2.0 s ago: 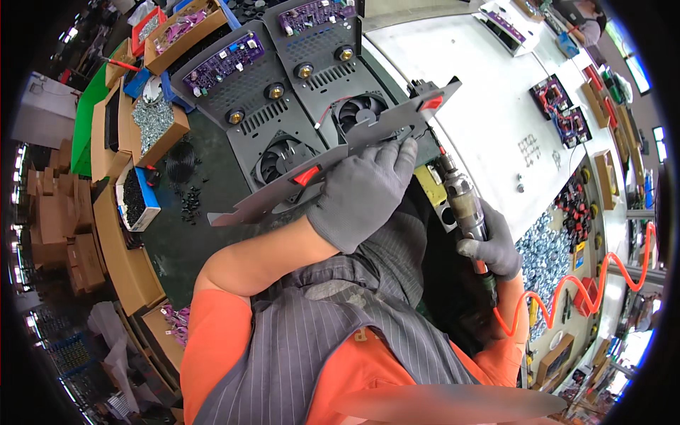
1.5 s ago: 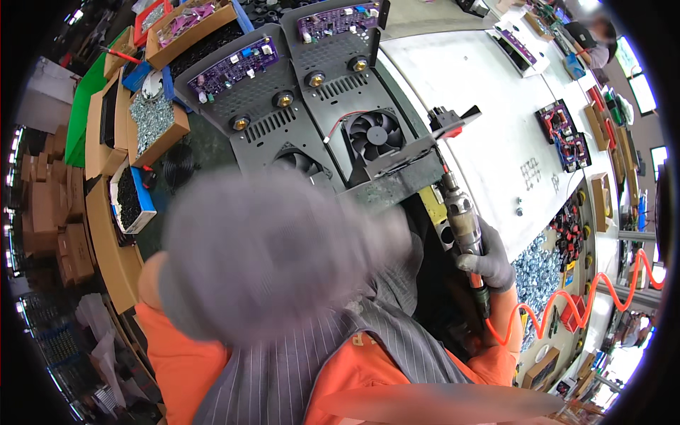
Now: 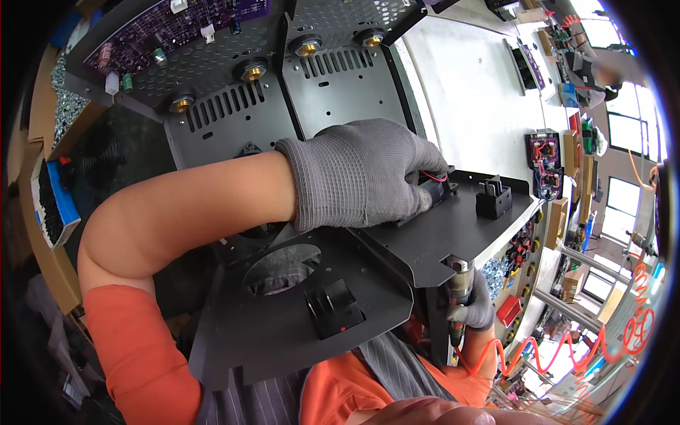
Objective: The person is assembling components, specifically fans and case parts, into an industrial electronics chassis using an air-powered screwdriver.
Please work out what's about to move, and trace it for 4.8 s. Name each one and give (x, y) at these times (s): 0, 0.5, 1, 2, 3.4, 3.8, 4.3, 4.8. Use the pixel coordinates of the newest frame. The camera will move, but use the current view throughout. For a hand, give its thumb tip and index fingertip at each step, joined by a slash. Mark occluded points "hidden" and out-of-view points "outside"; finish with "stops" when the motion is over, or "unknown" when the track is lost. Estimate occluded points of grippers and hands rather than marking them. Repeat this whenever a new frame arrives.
air-powered screwdriver: (460, 287) (450, 266) (386, 254) (374, 255) (351, 327) (369, 311) (380, 292) (383, 284)
black cooling fan: (433, 190) (414, 186) (373, 164) (396, 143) hidden hidden hidden hidden
small black screw: hidden hidden hidden hidden (293, 249) (345, 247) (363, 189) (366, 183)
left hand: (413, 198)/(425, 165) (411, 209)/(428, 166) (373, 191)/(371, 169) (105, 240)/(103, 225) (297, 263)/(312, 260) (347, 323)/(334, 286) (380, 229)/(392, 180) (418, 206)/(360, 191)
right hand: (453, 318)/(444, 262) (441, 312)/(438, 253) (378, 287)/(376, 243) (368, 285)/(367, 244) (357, 371)/(337, 313) (367, 349)/(357, 302) (377, 330)/(368, 270) (380, 327)/(368, 272)

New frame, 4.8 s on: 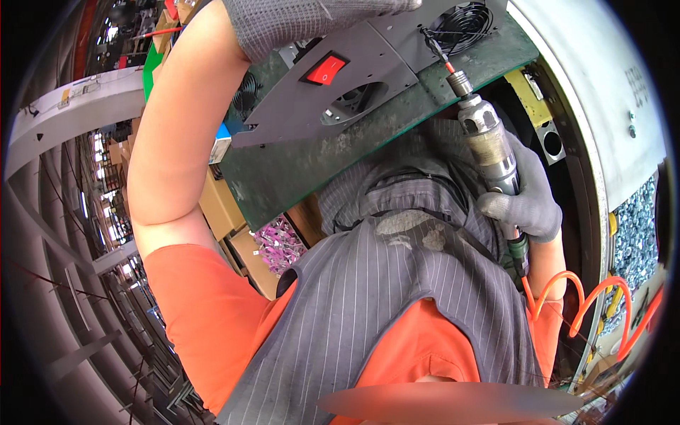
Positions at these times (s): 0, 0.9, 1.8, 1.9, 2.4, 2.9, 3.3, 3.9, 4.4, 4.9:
air-powered screwdriver: (490, 149) (504, 159) (474, 181) (466, 196) (471, 204) (478, 194) (496, 164) (485, 141) (491, 159) (494, 161)
small black screw: hidden hidden hidden hidden (414, 118) (425, 112) (451, 75) (435, 60) hidden hidden
left hand: outside/(369, 10) outside (324, 146)/(328, 142) (344, 163)/(361, 160) (399, 112)/(417, 107) (413, 99)/(429, 99) (447, 191)/(478, 129) outside/(413, 6) (250, 126)/(248, 115) (253, 136)/(250, 132)
right hand: (486, 205)/(477, 141) (501, 216)/(497, 143) (468, 219)/(467, 170) (462, 245)/(457, 189) (464, 257)/(462, 202) (469, 234)/(475, 182) (485, 205)/(485, 152) (479, 181)/(474, 136) (484, 190)/(487, 149) (488, 192)/(493, 151)

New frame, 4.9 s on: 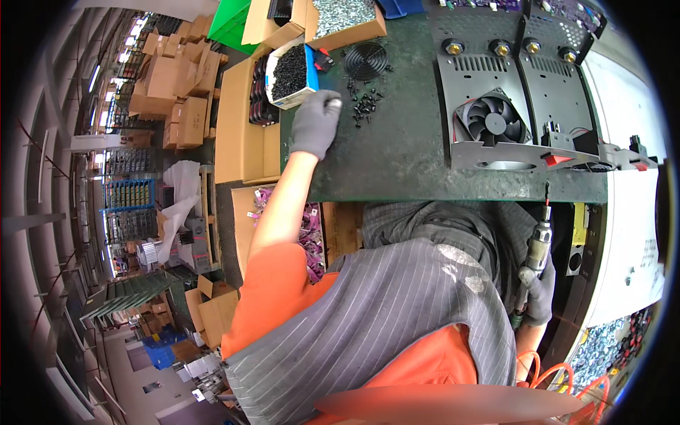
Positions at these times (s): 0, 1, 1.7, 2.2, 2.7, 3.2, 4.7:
air-powered screwdriver: (538, 252) (515, 277) (571, 247) (579, 241) (544, 255) (547, 249) (464, 224)
small black screw: hidden (538, 210) (618, 193) (619, 189) hidden hidden hidden
left hand: (342, 103)/(339, 97) (518, 188)/(508, 197) (625, 153)/(619, 113) (642, 127)/(620, 117) (465, 178)/(463, 165) (382, 105)/(386, 96) (416, 138)/(435, 123)
right hand: (528, 273)/(535, 241) (499, 315)/(506, 271) (558, 267)/(567, 239) (570, 265)/(572, 230) (534, 272)/(542, 240) (535, 262)/(548, 238) (447, 266)/(459, 221)

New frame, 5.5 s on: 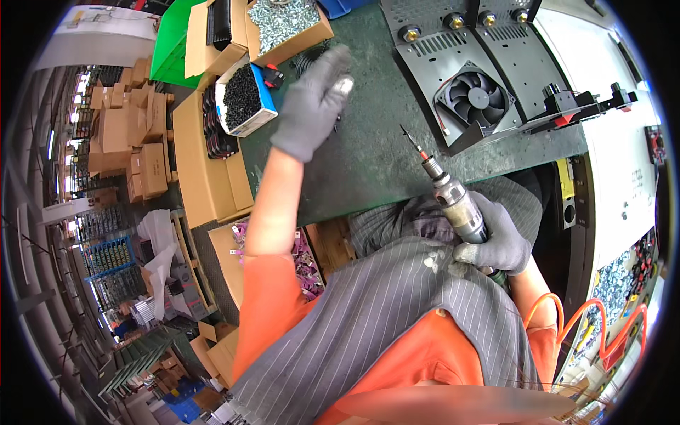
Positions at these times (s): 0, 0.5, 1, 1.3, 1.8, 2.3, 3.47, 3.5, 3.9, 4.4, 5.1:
air-powered screwdriver: (462, 214) (469, 220) (476, 233) (499, 252) (515, 261) (556, 229) (560, 221) (561, 220) (558, 217) (562, 225) (573, 254)
black cooling fan: (477, 98) (477, 98) (477, 98) (477, 98) (477, 98) (477, 98) (477, 98) (477, 98) (478, 98) (498, 130) (532, 131)
black wire fan grille: (311, 62) (320, 61) (279, 43) (391, 160) (486, 185) (517, 150) (520, 146) (519, 146) (516, 135) hidden hidden
small black screw: (404, 129) (414, 139) (419, 143) (460, 157) (491, 163) (535, 128) (542, 132) (541, 131) hidden hidden hidden
left hand: (364, 89)/(345, 47) (305, 52)/(306, 37) (266, 53)/(264, 46) (370, 134)/(367, 127) (463, 170)/(464, 159) (475, 174)/(499, 143) (484, 179)/(499, 150) (479, 180)/(493, 152) (446, 93)/(434, 88) (492, 140)/(496, 115) (514, 127)/(530, 105)
right hand: (459, 258)/(454, 204) (465, 264)/(461, 214) (470, 278)/(468, 227) (492, 299)/(489, 240) (506, 307)/(506, 251) (551, 271)/(544, 219) (561, 264)/(551, 215) (561, 263)/(551, 213) (557, 259)/(547, 212) (561, 269)/(552, 220) (569, 280)/(561, 236)

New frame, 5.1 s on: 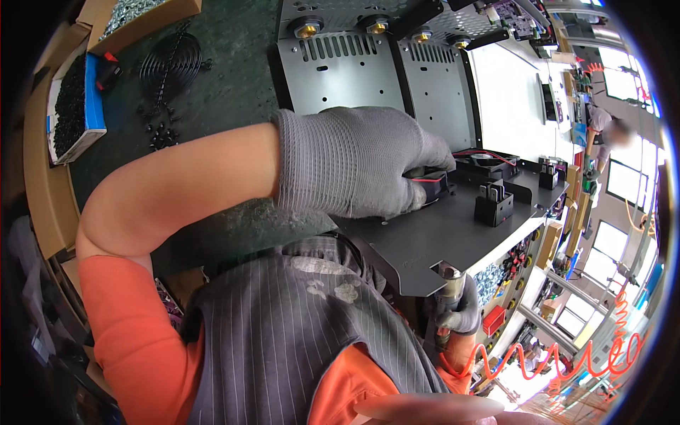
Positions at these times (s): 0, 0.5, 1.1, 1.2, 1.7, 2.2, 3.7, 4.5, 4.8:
air-powered screwdriver: (449, 294) (440, 276) (376, 259) (372, 261) (376, 250) (368, 270) (371, 302) (389, 293) (386, 290)
black cooling fan: (428, 186) (425, 196) (417, 209) (416, 207) (398, 218) stops
small black screw: hidden hidden hidden hidden hidden hidden (317, 206) (338, 146) (342, 150)
left hand: (415, 194)/(437, 161) (397, 204)/(419, 164) (378, 190)/(380, 160) (375, 188)/(378, 156) (151, 144)/(153, 128) (135, 125)/(134, 122) (305, 238)/(311, 207) (343, 184)/(328, 136) (350, 183)/(341, 162)
right hand: (447, 324)/(435, 269) (434, 323)/(427, 261) (373, 294)/(363, 246) (369, 297)/(362, 252) (366, 280)/(369, 241) (367, 308)/(356, 260) (378, 345)/(356, 296) (392, 332)/(372, 275) (386, 332)/(369, 270)

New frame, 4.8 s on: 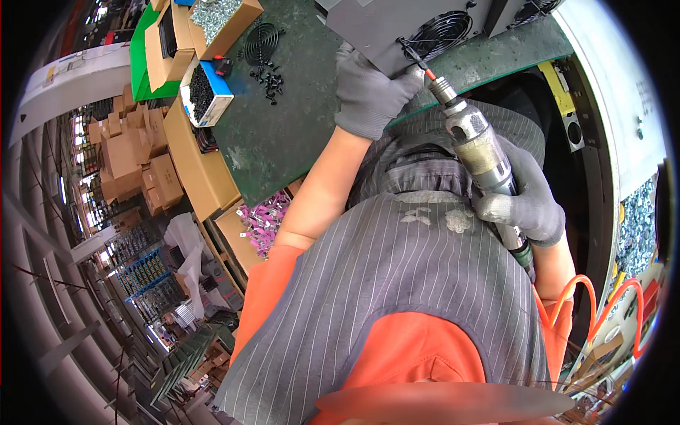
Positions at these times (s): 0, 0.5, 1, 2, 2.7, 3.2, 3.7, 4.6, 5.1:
air-powered screwdriver: (481, 156) (494, 168) (469, 162) (446, 166) (451, 170) (484, 166) (469, 151) (480, 159) (486, 161)
small black screw: (401, 41) hidden hidden hidden hidden (417, 49) (417, 49) hidden hidden
small black screw: hidden hidden hidden hidden (372, 98) (429, 80) (414, 70) hidden hidden
left hand: (428, 69)/(406, 51) (369, 87)/(350, 53) (273, 99)/(265, 98) (279, 101)/(294, 91) (355, 96)/(372, 88) (383, 91)/(366, 50) (401, 90)/(395, 50) (279, 106)/(273, 99) (277, 110)/(274, 102)
right hand: (485, 210)/(466, 144) (491, 224)/(480, 154) (468, 201)/(463, 161) (448, 212)/(442, 161) (452, 222)/(443, 162) (480, 209)/(477, 159) (463, 186)/(460, 142) (479, 192)/(478, 155) (485, 193)/(482, 156)

